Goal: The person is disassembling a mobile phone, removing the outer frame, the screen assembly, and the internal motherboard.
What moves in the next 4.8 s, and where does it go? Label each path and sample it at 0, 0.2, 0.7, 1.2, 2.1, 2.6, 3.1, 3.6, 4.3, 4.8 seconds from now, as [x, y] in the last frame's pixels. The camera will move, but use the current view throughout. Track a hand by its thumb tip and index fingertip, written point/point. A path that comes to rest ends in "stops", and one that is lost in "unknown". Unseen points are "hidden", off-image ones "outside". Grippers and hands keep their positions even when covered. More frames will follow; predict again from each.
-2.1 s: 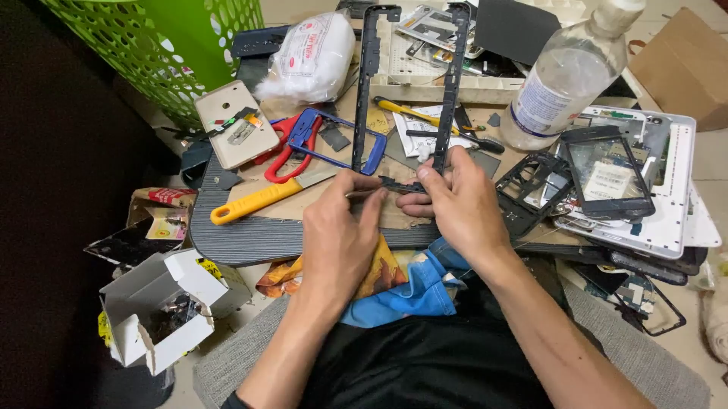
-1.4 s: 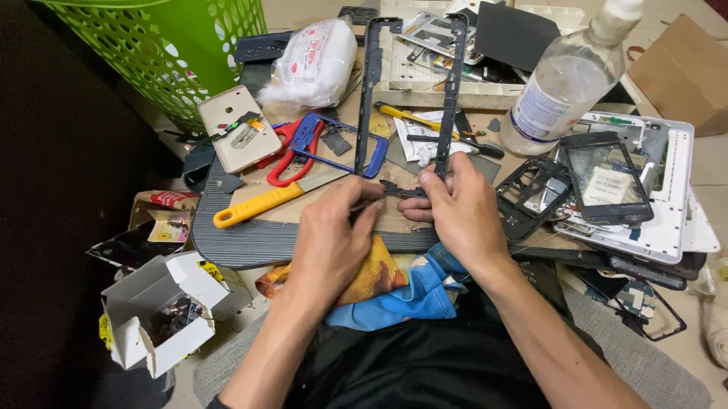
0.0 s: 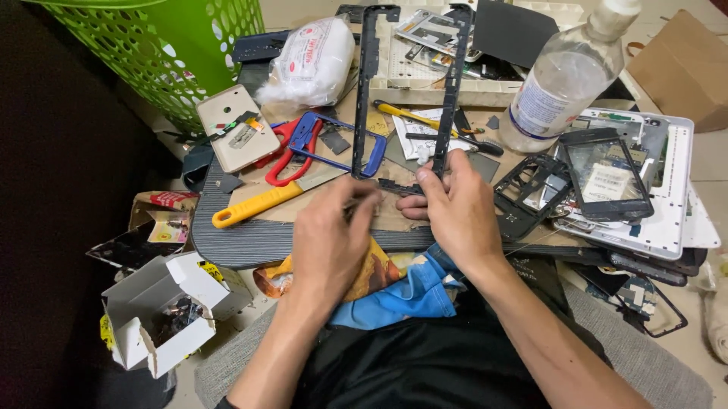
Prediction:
black plastic tablet frame: [409, 100] [405, 111] [383, 137] [380, 139] [424, 89] outside [635, 167] [646, 153] stops
metal tweezers: hidden [352, 196] [306, 178] [308, 178] [289, 170] [323, 164] [394, 144] [373, 156] [367, 162] [364, 163]
left hand: [376, 196]/[378, 191] [371, 192]/[369, 186] [328, 170]/[322, 170] [330, 168]/[321, 168] [309, 155]/[307, 161] [350, 159]/[346, 161] [424, 142]/[414, 148] [405, 154]/[395, 151] [395, 161]/[387, 160] [391, 161]/[386, 162]
right hand: [420, 173]/[418, 173] [428, 168]/[420, 164] [442, 158]/[418, 167] [441, 160]/[417, 169] [490, 150]/[459, 150] outside [676, 176]/[716, 164] [483, 135]/[470, 125] [412, 94]/[444, 84] [391, 85]/[449, 59]

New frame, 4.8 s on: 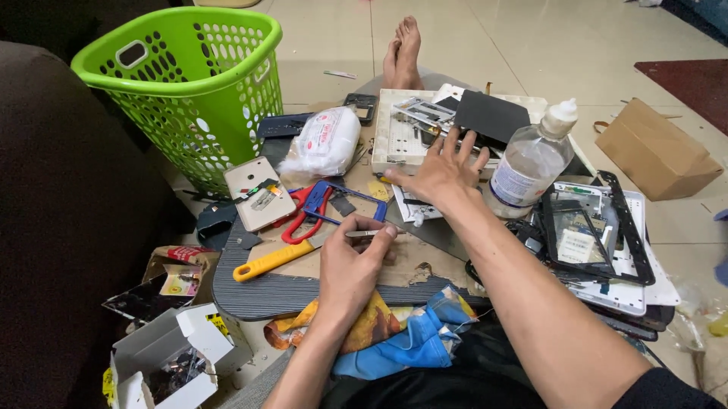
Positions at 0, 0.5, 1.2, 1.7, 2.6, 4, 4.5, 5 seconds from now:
metal tweezers: [369, 233] [367, 233] [350, 229] [351, 230] hidden [346, 235] stops
clear phone touchscreen glass: hidden hidden [425, 182] [448, 198] [440, 268] [407, 261] stops
left hand: [392, 232]/[387, 231] [392, 233]/[386, 233] [366, 222]/[365, 223] [365, 222]/[365, 223] [372, 221]/[379, 232] [392, 240]/[387, 232] [395, 242]/[387, 233] [389, 243]/[385, 235]
right hand: [390, 164]/[438, 143] [395, 169]/[440, 144] [426, 215]/[448, 186] [464, 188]/[454, 182] [464, 236]/[457, 239] [454, 223]/[441, 213] [430, 227]/[435, 222] [437, 230]/[429, 219]

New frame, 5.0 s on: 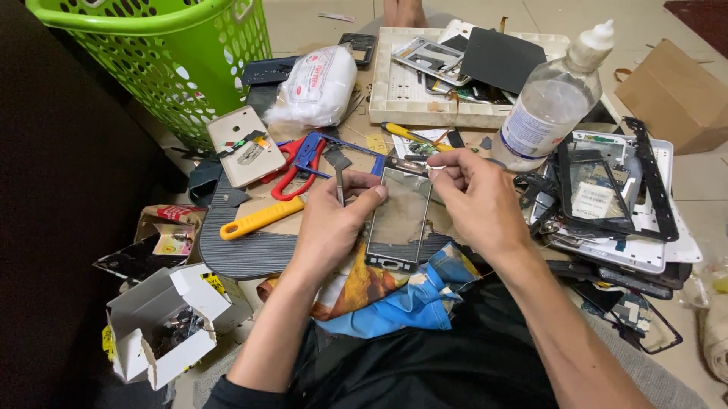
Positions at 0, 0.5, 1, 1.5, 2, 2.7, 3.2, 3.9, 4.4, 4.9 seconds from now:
metal tweezers: [340, 186] [343, 185] [344, 186] [348, 185] [347, 188] [350, 186] [348, 187] [344, 186] [343, 186] [310, 175]
clear phone touchscreen glass: [399, 216] [390, 217] [387, 219] [388, 224] [390, 224] [390, 228] [389, 228] [384, 232] [377, 233] [382, 185]
left hand: [384, 193]/[380, 185] [371, 189]/[376, 183] [375, 187]/[382, 186] [380, 191]/[384, 191] [382, 194]/[390, 186] [383, 190]/[385, 189] [382, 186]/[383, 187] [377, 189]/[381, 191] [372, 189]/[378, 191] [338, 162]/[343, 161]
right hand: [437, 180]/[429, 167] [434, 177]/[431, 158] [433, 173]/[424, 166] [409, 186]/[409, 172] [414, 182]/[409, 178] [414, 187]/[412, 174] [419, 184]/[414, 184] [403, 182]/[399, 180] [401, 181]/[399, 183] [418, 179]/[407, 190]

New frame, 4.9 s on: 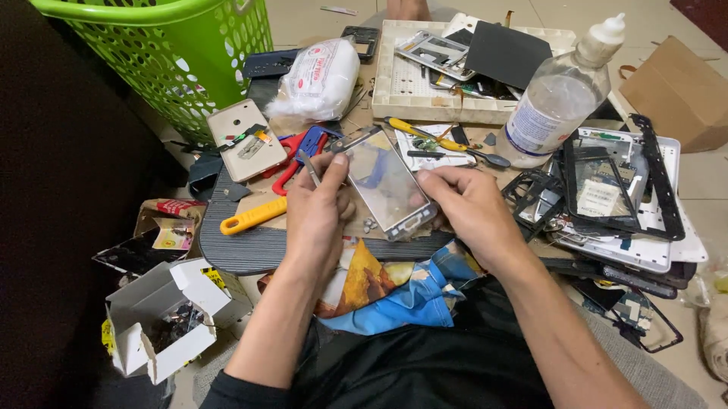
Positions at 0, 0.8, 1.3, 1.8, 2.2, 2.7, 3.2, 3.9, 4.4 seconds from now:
metal tweezers: [312, 170] [338, 180] [324, 179] [201, 142] [227, 149] [361, 169] stops
clear phone touchscreen glass: [384, 182] [402, 153] [382, 135] [250, 132] [267, 142] stops
left hand: [341, 158]/[346, 156] [380, 181]/[379, 180] [372, 174]/[365, 173] [235, 147]/[234, 149] [253, 155]/[246, 163] [374, 167]/[372, 178] [375, 172]/[374, 179] stops
right hand: [422, 176]/[410, 187] [435, 161]/[420, 174] [423, 162]/[410, 170] [416, 161]/[401, 166] [459, 122]/[445, 115] [421, 99]/[445, 94] [388, 78]/[406, 89] [401, 85]/[426, 95] [426, 88]/[451, 89]

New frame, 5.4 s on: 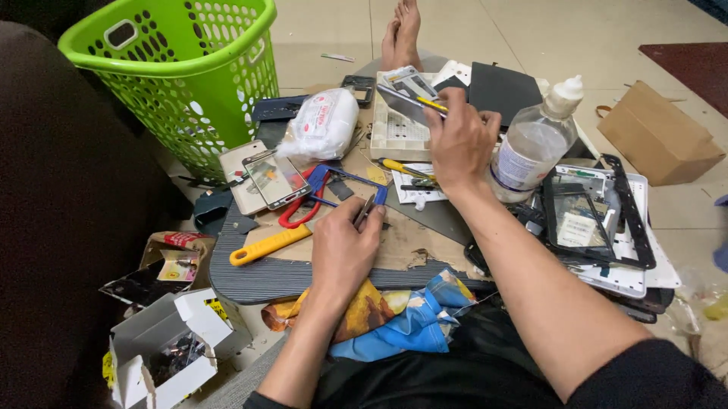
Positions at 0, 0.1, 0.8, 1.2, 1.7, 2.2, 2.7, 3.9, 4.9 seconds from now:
metal tweezers: [365, 211] [364, 211] [363, 211] [363, 211] [364, 210] [360, 204] [356, 198] [370, 204] hidden
smartphone with loose dark screen: [412, 107] [412, 112] [415, 119] [416, 119] [413, 118] [406, 114] [417, 127] [406, 184] [394, 194]
left hand: [379, 212]/[376, 221] [377, 211]/[377, 220] [377, 211]/[376, 219] [378, 211]/[376, 218] [378, 211]/[376, 217] [372, 203]/[372, 210] [371, 192]/[368, 199] [384, 206]/[391, 209] [410, 221]/[409, 226]
right hand: [425, 108]/[441, 98] [421, 111]/[441, 98] [436, 143]/[436, 140] [435, 144]/[439, 129] [447, 137]/[448, 124] [421, 112]/[421, 112] [415, 135]/[423, 134] [447, 207]/[431, 197] [401, 253]/[408, 211]

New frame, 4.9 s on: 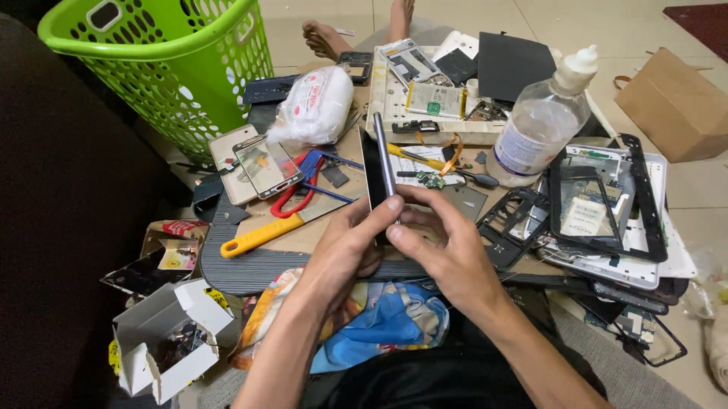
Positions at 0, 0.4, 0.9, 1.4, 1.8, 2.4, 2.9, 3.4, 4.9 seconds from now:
metal tweezers: hidden hidden [350, 211] [371, 217] [367, 219] [370, 223] [375, 219] [377, 212] hidden
smartphone with loose dark screen: [380, 170] [388, 180] [400, 179] [425, 191] [425, 192] [415, 193] [406, 194] [400, 190] [378, 192]
left hand: [397, 199]/[399, 205] [383, 203]/[385, 217] [398, 198]/[370, 195] [408, 204]/[386, 199] [401, 203]/[385, 203] [418, 214]/[383, 200] [429, 233]/[388, 207] [414, 225]/[388, 207] [397, 192]/[391, 217]
right hand: [387, 234]/[398, 189] [410, 208]/[399, 185] [438, 214]/[414, 195] [473, 178]/[417, 171] [469, 181]/[422, 173] [452, 185]/[406, 180] [428, 198]/[402, 210] [424, 194]/[407, 219] [424, 214]/[404, 198]

